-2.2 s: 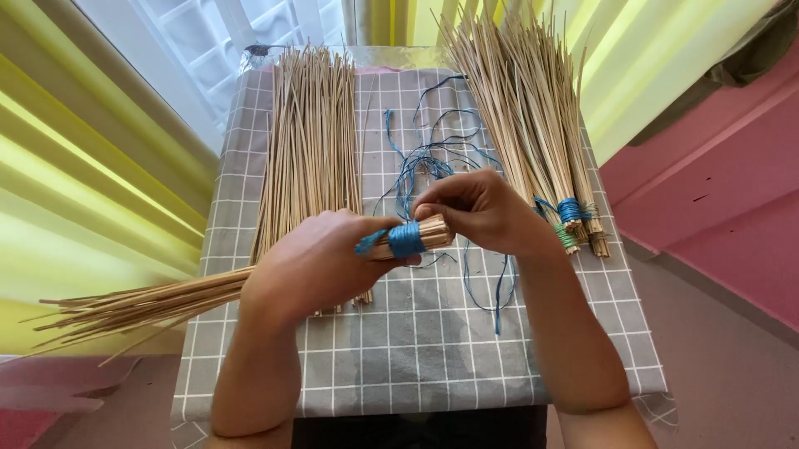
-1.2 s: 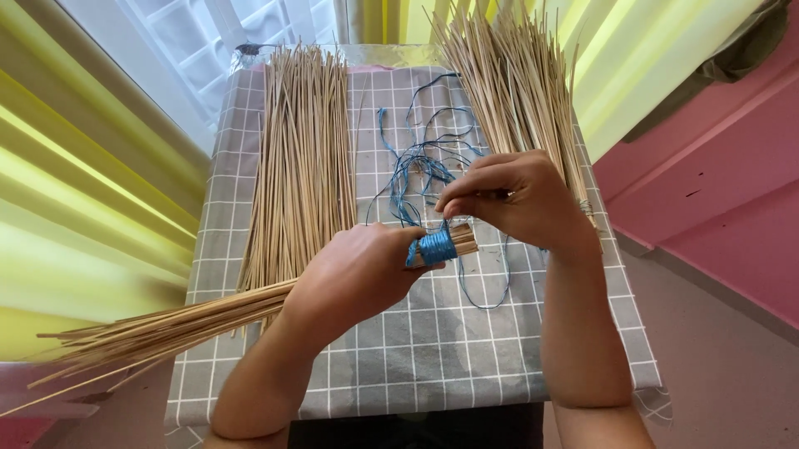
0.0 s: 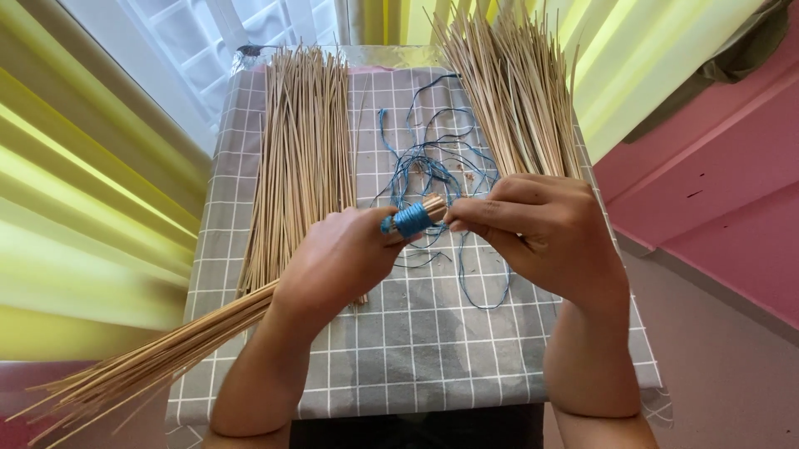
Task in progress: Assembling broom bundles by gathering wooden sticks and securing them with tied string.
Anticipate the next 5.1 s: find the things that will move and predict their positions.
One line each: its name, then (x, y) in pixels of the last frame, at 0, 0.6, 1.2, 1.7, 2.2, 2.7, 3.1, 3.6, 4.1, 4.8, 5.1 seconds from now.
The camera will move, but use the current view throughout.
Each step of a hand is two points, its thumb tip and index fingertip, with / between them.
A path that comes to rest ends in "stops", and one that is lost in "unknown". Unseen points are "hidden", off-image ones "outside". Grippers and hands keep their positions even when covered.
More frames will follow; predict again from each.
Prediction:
bundle of wooden sticks: (243, 312) (257, 316) (225, 295) (237, 300) (254, 308) (255, 310) (260, 318) (261, 317) (232, 311) (272, 325) (310, 413)
blue binding string: (412, 221) (437, 249) (399, 219) (377, 177) (410, 205) (416, 217) (433, 254) (448, 271) (417, 255) (404, 187) (379, 221)
left hand: (405, 232)/(397, 244) (423, 265)/(413, 271) (401, 241)/(399, 213) (385, 192)/(381, 184) (403, 217)/(388, 233) (412, 228)/(398, 238) (423, 260)/(421, 262) (412, 284)/(436, 267) (395, 268)/(403, 252) (434, 233)/(396, 267) (415, 266)/(391, 332)
right hand: (458, 224)/(453, 212) (452, 224)/(446, 206) (426, 197)/(417, 208) (438, 205)/(423, 200) (450, 243)/(436, 229) (465, 259)/(442, 249) (444, 249)/(439, 233) (437, 238)/(433, 233) (404, 217)/(404, 224) (446, 164)/(436, 160) (419, 193)/(411, 177)

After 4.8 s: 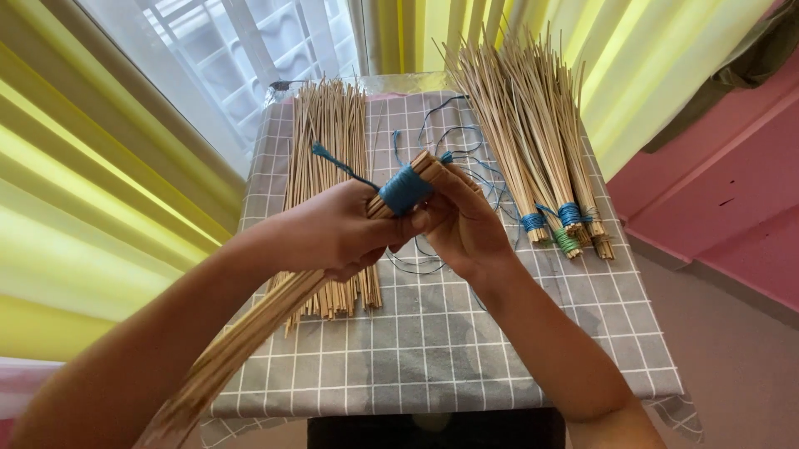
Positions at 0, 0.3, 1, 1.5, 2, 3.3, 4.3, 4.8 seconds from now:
bundle of wooden sticks: (290, 294) (317, 361) (363, 411) (352, 408) (360, 393) (410, 433) stops
blue binding string: (403, 191) (381, 219) (401, 271) (386, 274) (411, 292) (442, 367) (437, 357) (436, 359)
left hand: (421, 222)/(392, 252) (402, 245)/(385, 302) (395, 279)/(398, 331) (383, 277)/(385, 328) (434, 299)/(415, 331) (428, 358)/(415, 367) (424, 346)/(417, 343) (437, 338)/(433, 328)
right hand: (439, 170)/(430, 167) (415, 194)/(407, 181) (469, 248)/(451, 255) (434, 303)/(417, 299) (416, 277)/(404, 286) (447, 355)/(438, 361) (437, 347)/(428, 334) (430, 347)/(426, 332)

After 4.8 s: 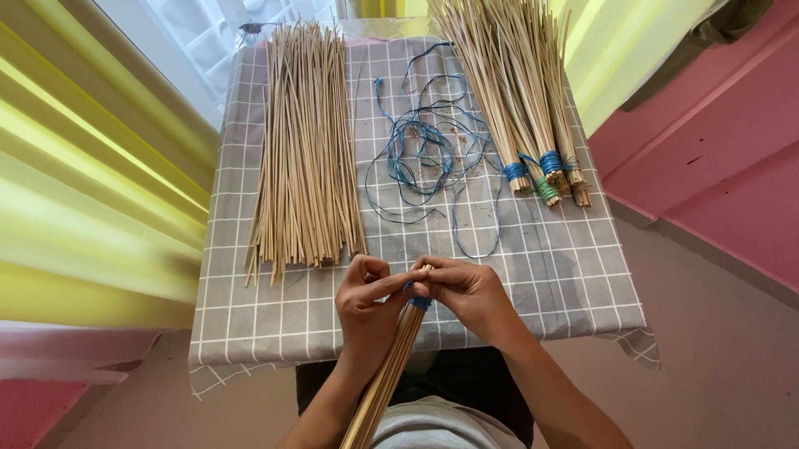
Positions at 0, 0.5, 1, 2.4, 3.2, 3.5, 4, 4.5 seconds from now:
bundle of wooden sticks: (393, 362) (391, 362) (388, 370) (370, 371) stops
blue binding string: (419, 298) (417, 298) (416, 297) (401, 285) (404, 289) (410, 293) (406, 289) (403, 287)
left hand: (420, 278)/(417, 268) (404, 274)/(416, 261) (412, 296)/(408, 288) (388, 293)/(383, 294) (388, 294)/(384, 294) (394, 301)/(389, 301) (401, 302)/(399, 295) (400, 298)/(409, 304)
right hand: (413, 288)/(409, 274) (413, 290)/(409, 274) (413, 283)/(406, 275) (427, 276)/(418, 271) (416, 295)/(418, 287) (421, 304)/(413, 300) (422, 295)/(428, 280) (419, 291)/(411, 286)

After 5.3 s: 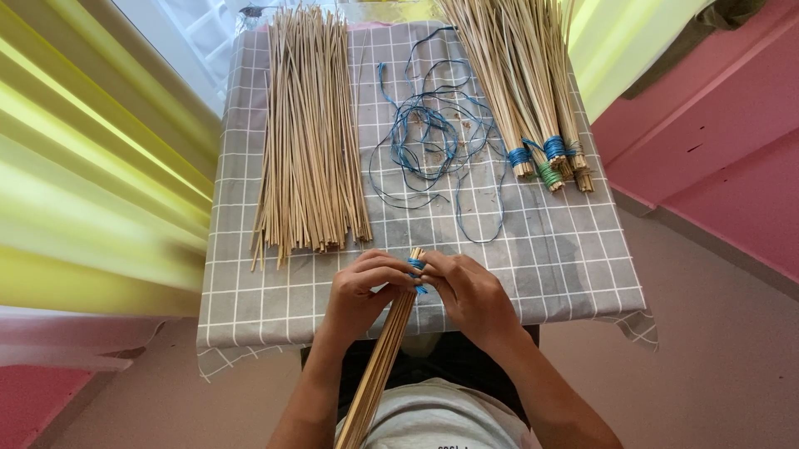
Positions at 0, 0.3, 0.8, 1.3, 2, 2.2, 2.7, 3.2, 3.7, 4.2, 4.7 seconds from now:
left hand: (413, 278)/(415, 288) (412, 275)/(414, 280) (410, 273)/(412, 278) (418, 277)/(417, 277) (414, 280)/(419, 271) (410, 280)/(418, 269) (424, 290)/(427, 273) (420, 275)/(423, 273) stops
right hand: (429, 278)/(422, 258) (422, 276)/(413, 263) (426, 283)/(398, 281) (429, 280)/(420, 273) (431, 288)/(432, 279) (432, 288)/(434, 280) (435, 293)/(437, 285) (444, 278)/(442, 272) (438, 284)/(421, 277) (432, 294)/(437, 282) (427, 293)/(427, 283)

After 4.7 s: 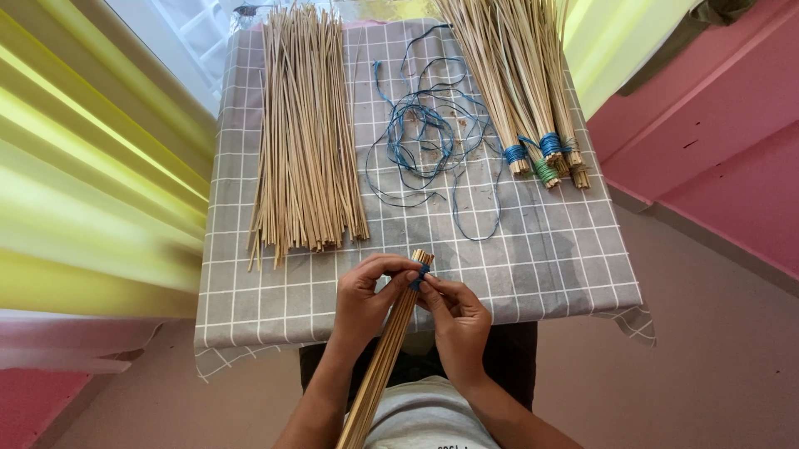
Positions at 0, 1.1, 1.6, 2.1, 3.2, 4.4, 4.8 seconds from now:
left hand: (414, 275)/(417, 266) (410, 270)/(400, 277) (414, 260)/(411, 271) (414, 264)/(415, 280) (424, 279)/(424, 278) (416, 283)/(421, 282) (415, 286)/(419, 284)
right hand: (425, 290)/(425, 280) (421, 285)/(420, 275) (425, 285)/(426, 283) (435, 274)/(437, 291) (440, 271)/(432, 270) (427, 272)/(426, 268) (430, 275)/(429, 271)

